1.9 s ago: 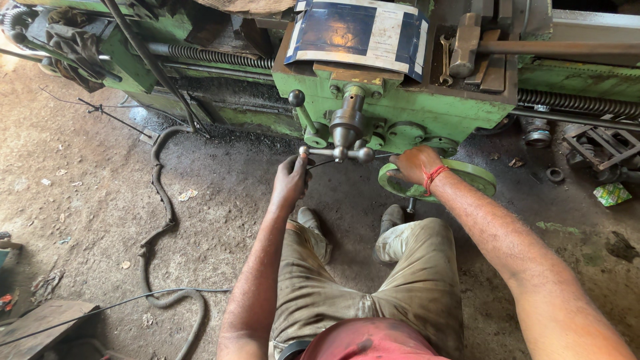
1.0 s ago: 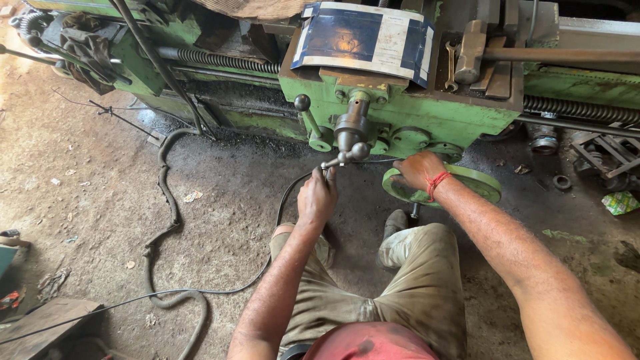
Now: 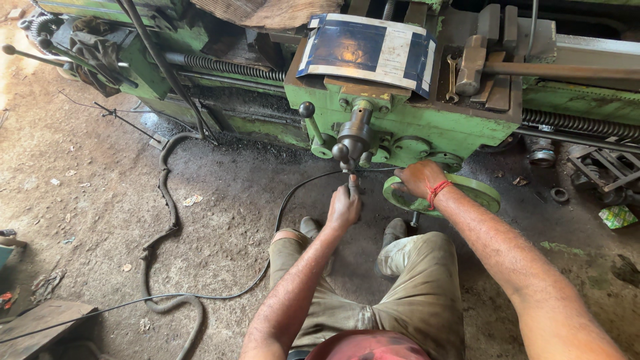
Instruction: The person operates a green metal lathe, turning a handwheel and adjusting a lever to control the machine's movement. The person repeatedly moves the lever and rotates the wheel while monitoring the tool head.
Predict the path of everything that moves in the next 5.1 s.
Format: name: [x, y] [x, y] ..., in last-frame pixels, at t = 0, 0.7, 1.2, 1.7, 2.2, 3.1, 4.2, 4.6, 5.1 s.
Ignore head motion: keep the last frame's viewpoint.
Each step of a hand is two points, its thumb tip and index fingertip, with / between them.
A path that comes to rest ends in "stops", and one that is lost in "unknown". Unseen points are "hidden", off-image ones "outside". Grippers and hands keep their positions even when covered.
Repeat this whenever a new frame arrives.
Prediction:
left hand: [354, 175]/[357, 194] [360, 172]/[389, 192] [363, 167]/[401, 180] [384, 160]/[392, 172] [371, 158]/[366, 166] [330, 151]/[334, 159] [309, 154]/[317, 164] [306, 161]/[315, 172] [310, 168]/[317, 177]

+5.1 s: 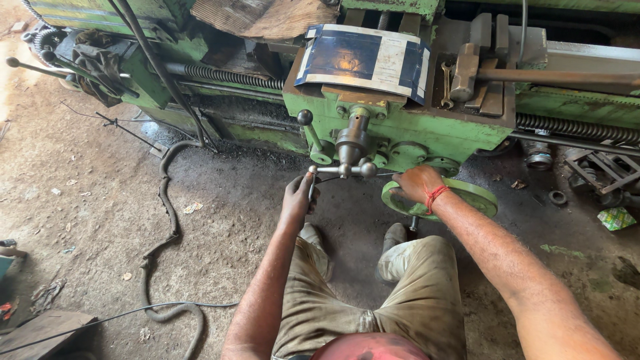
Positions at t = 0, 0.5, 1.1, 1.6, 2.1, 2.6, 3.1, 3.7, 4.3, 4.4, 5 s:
silver ball-ended crank handle: [340, 170] [342, 171] [346, 171] [346, 171] [347, 172] [351, 173] [353, 173] [353, 171] [357, 167] stops
left hand: [310, 173]/[317, 182] [318, 179]/[318, 185] [341, 181]/[334, 199] [348, 181]/[346, 199] [355, 181]/[360, 206] [359, 178]/[384, 202] [359, 176]/[394, 195] [358, 171]/[399, 187] [360, 157]/[387, 173] [369, 156]/[386, 173] [369, 162]/[368, 172]

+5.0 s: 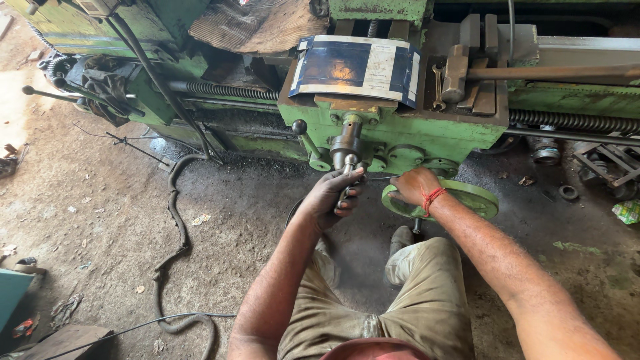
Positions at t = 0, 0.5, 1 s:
silver ball-ended crank handle: [348, 171] [340, 170] [333, 172]
left hand: [358, 170]/[359, 179] [348, 171]/[348, 174] [330, 175]/[331, 176]

